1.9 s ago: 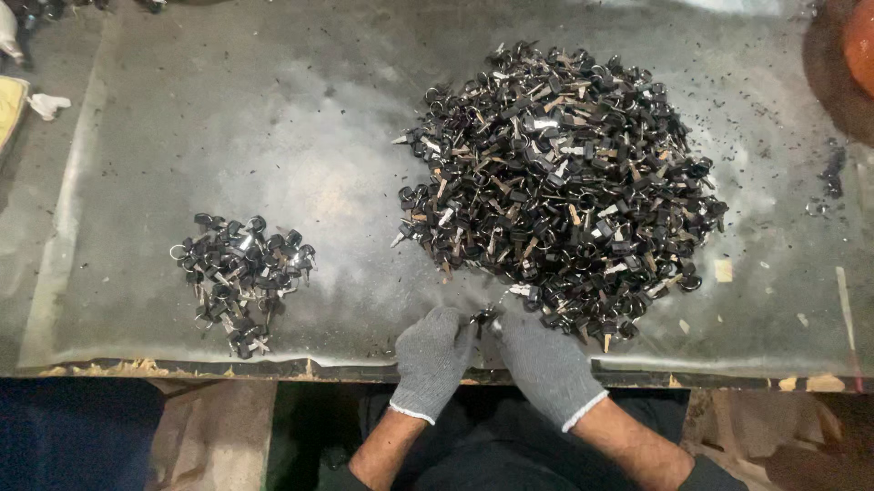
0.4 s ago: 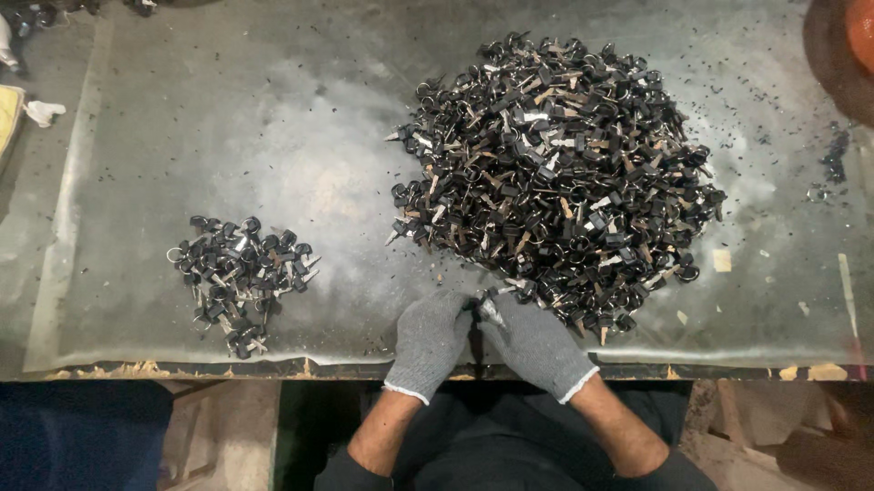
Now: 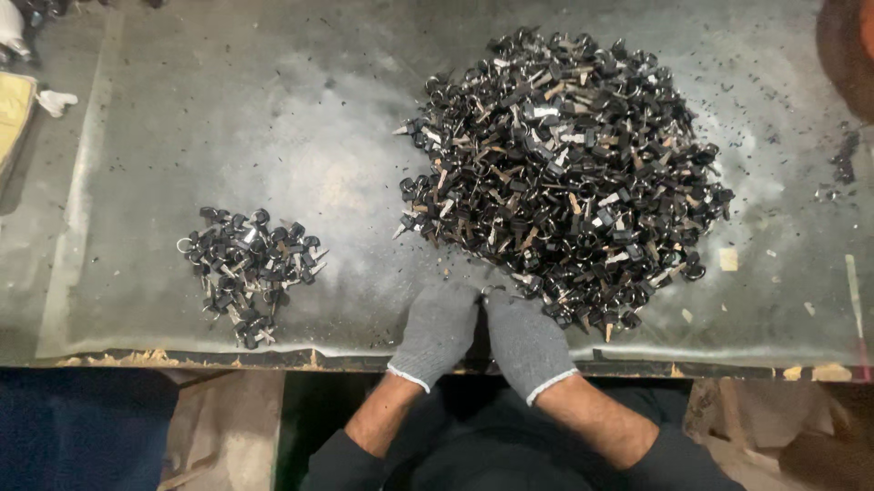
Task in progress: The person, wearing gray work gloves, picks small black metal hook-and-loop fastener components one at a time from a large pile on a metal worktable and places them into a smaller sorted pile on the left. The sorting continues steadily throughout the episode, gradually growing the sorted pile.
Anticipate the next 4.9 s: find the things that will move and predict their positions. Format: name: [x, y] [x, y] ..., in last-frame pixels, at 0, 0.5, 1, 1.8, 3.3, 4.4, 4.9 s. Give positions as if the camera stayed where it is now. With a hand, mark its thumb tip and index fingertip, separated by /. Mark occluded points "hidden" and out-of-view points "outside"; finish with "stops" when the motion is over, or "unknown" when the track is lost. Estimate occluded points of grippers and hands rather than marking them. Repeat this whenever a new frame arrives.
small metal hand tool: [485, 300] [489, 303] [491, 306] [489, 305] [491, 309] [502, 337] [494, 314]
left hand: [473, 308]/[474, 300] [476, 306]/[474, 302] [474, 317]/[474, 303] [473, 317]/[476, 301] [472, 319]/[467, 320] [479, 315]/[465, 300] [472, 314]/[465, 297]
right hand: [503, 318]/[500, 304] [512, 319]/[517, 308] [497, 324]/[513, 309] [497, 313]/[513, 294] [502, 323]/[509, 288] [506, 356]/[510, 340] [496, 330]/[503, 270]

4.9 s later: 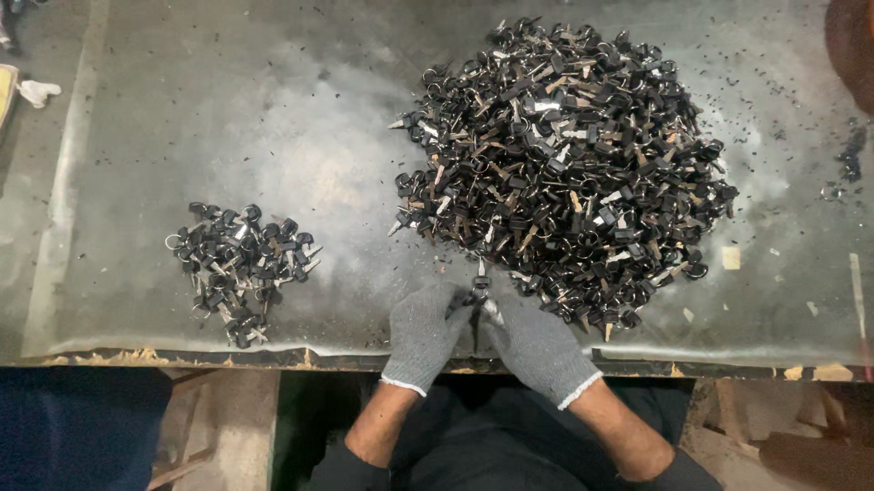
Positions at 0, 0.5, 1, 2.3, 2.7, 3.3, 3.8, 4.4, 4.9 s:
small metal hand tool: [492, 311] [491, 306] [489, 306] [488, 320] [490, 314] [501, 303] [504, 344] [495, 322] [500, 321]
black-headed keys on a ring: [479, 286] [478, 287] [484, 290] [480, 302] [480, 301] [309, 252] stops
black-headed keys on a ring: hidden hidden hidden hidden hidden hidden [485, 329] [475, 318] [480, 296]
left hand: [470, 311]/[463, 294] [464, 314]/[464, 302] [468, 317]/[471, 306] [466, 321]/[461, 317] [470, 324]/[463, 325] [487, 252]/[484, 236] [477, 336]/[480, 323] [457, 337]/[462, 322] [473, 317]/[457, 286]
right hand: [494, 328]/[501, 266] [488, 325]/[495, 279] [503, 317]/[507, 304] [509, 339]/[504, 291] [501, 326]/[509, 278] [497, 323]/[511, 280] [488, 353]/[487, 325] [497, 336]/[493, 311] [498, 340]/[508, 288]

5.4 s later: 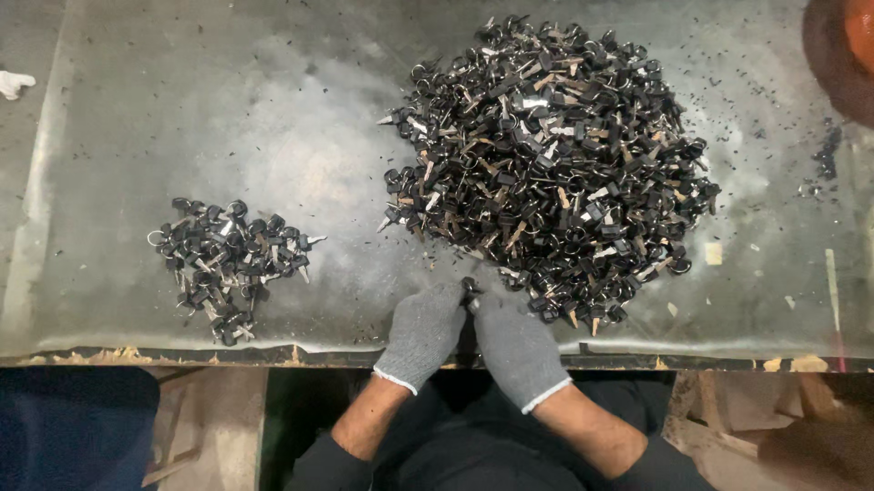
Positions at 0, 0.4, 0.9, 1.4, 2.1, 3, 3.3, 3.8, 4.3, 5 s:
small metal hand tool: [474, 306] [478, 305] [480, 307] [474, 309] [475, 304] [489, 314] [478, 314] [487, 307] [478, 316] [482, 315]
left hand: [459, 307]/[458, 301] [463, 307]/[459, 301] [460, 310]/[461, 278] [458, 315]/[457, 300] [460, 314]/[459, 303] [455, 319]/[453, 307] [461, 325]/[456, 320] stops
right hand: [479, 311]/[492, 304] [494, 311]/[491, 296] [483, 320]/[490, 310] [485, 319]/[494, 302] [488, 314]/[492, 281] [494, 329]/[493, 295] [494, 323]/[498, 306] [482, 326]/[494, 316] [493, 331]/[498, 283] [496, 313]/[510, 308]

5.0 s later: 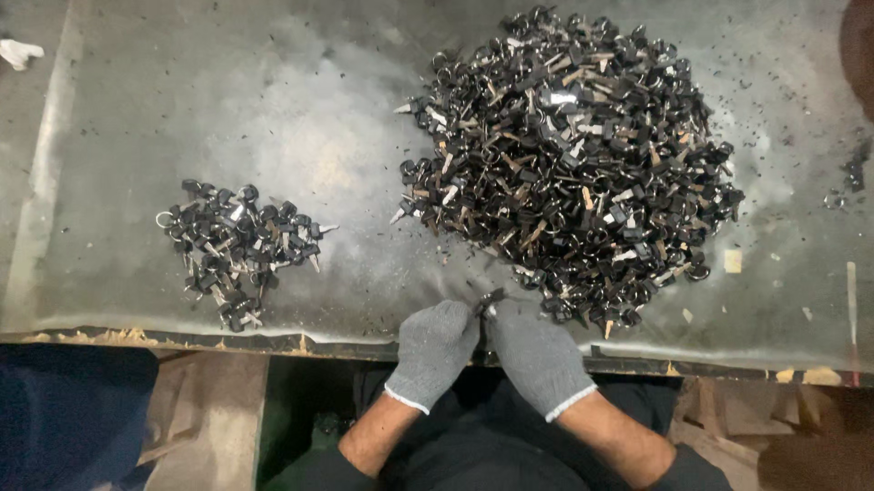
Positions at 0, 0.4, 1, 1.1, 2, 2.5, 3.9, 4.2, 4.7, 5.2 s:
small metal hand tool: [490, 312] [504, 324] [491, 302] [487, 299] [489, 297] [478, 299] [493, 304] [501, 305] [495, 309] [486, 299]
black-headed keys on a ring: [488, 299] [484, 297] [493, 285] [491, 283] [488, 280] [484, 276] [304, 266] stops
left hand: [472, 321]/[464, 322] [461, 307]/[471, 285] [467, 304]/[468, 287] [467, 303]/[470, 290] [466, 305]/[471, 295] [465, 314]/[477, 288] [484, 270]/[485, 244] [481, 294]/[481, 287] [468, 302]/[481, 277] [470, 301]/[470, 289]
right hand: [505, 312]/[519, 307] [504, 347]/[508, 287] [486, 322]/[498, 304] [495, 318]/[500, 308] [504, 304]/[513, 282] [496, 313]/[504, 274] [500, 320]/[513, 274] [498, 317]/[519, 301] [497, 327]/[507, 291] [489, 317]/[510, 269]

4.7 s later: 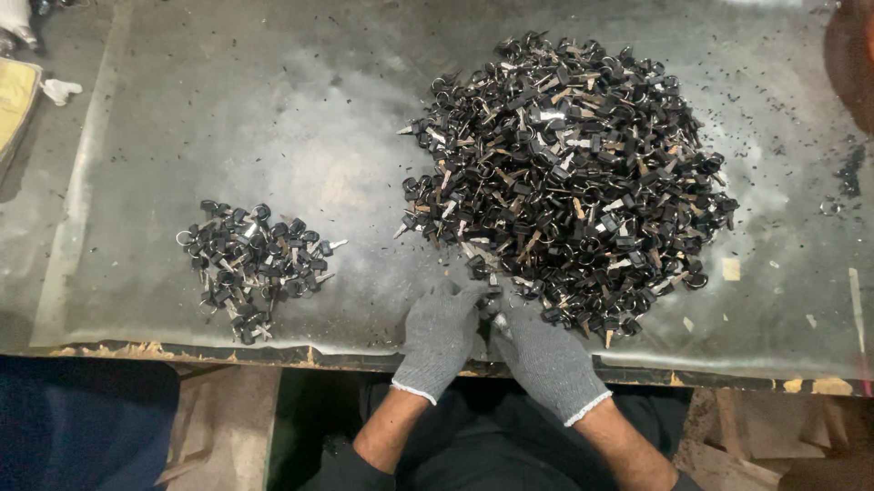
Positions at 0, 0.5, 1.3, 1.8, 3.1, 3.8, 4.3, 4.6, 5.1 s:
small metal hand tool: [498, 321] [489, 311] [502, 310] [497, 311] [490, 316] [493, 342] [503, 325] [492, 317] [487, 314]
black-headed keys on a ring: [489, 295] [488, 290] [489, 292] [485, 299] [484, 295] [478, 314] [474, 302] stops
left hand: [471, 314]/[484, 289] [473, 313]/[473, 301] [466, 319]/[472, 300] [471, 319]/[475, 308] [462, 325]/[466, 309] [473, 337]/[458, 343] [471, 321]/[468, 298] [468, 322]/[470, 308] [473, 319]/[473, 307]
right hand: [501, 339]/[510, 303] [492, 329]/[512, 281] [497, 323]/[506, 278] [503, 329]/[503, 286] [500, 328]/[507, 277] [499, 361]/[497, 341] [505, 341]/[521, 323] [492, 329]/[497, 304] [495, 329]/[507, 311]

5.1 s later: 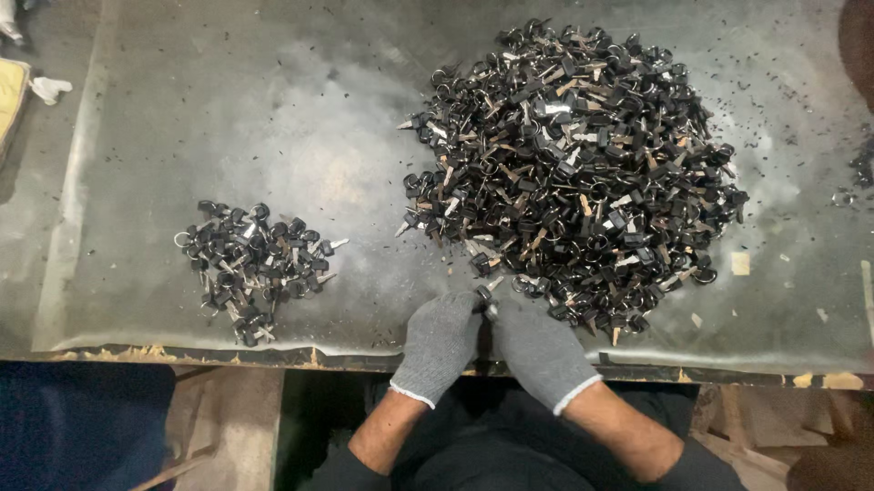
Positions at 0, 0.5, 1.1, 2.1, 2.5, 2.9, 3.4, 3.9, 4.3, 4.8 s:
small metal hand tool: [492, 311] [496, 308] [492, 311] [502, 311] [509, 313] [507, 311] [513, 308] [501, 312] [487, 316] [491, 310]
black-headed keys on a ring: [483, 295] [489, 294] [483, 292] [491, 305] [392, 275] [339, 266] stops
black-headed keys on a ring: hidden hidden hidden hidden hidden [446, 259] [492, 290] [484, 296] [483, 303] [478, 293]
left hand: [477, 316]/[478, 304] [477, 317]/[481, 305] [473, 320]/[474, 307] [484, 326]/[476, 331] [451, 299]/[442, 294] [461, 266]/[445, 260] [488, 310]/[491, 287] [475, 315]/[475, 303] [466, 326]/[470, 311] [473, 317]/[474, 304]
right hand: [500, 326]/[511, 307] [503, 328]/[507, 282] [504, 325]/[507, 273] [509, 324]/[514, 281] [507, 328]/[511, 275] [506, 327]/[521, 307] [516, 324]/[531, 315] [495, 324]/[497, 291] [509, 332]/[507, 291] [507, 328]/[498, 301]

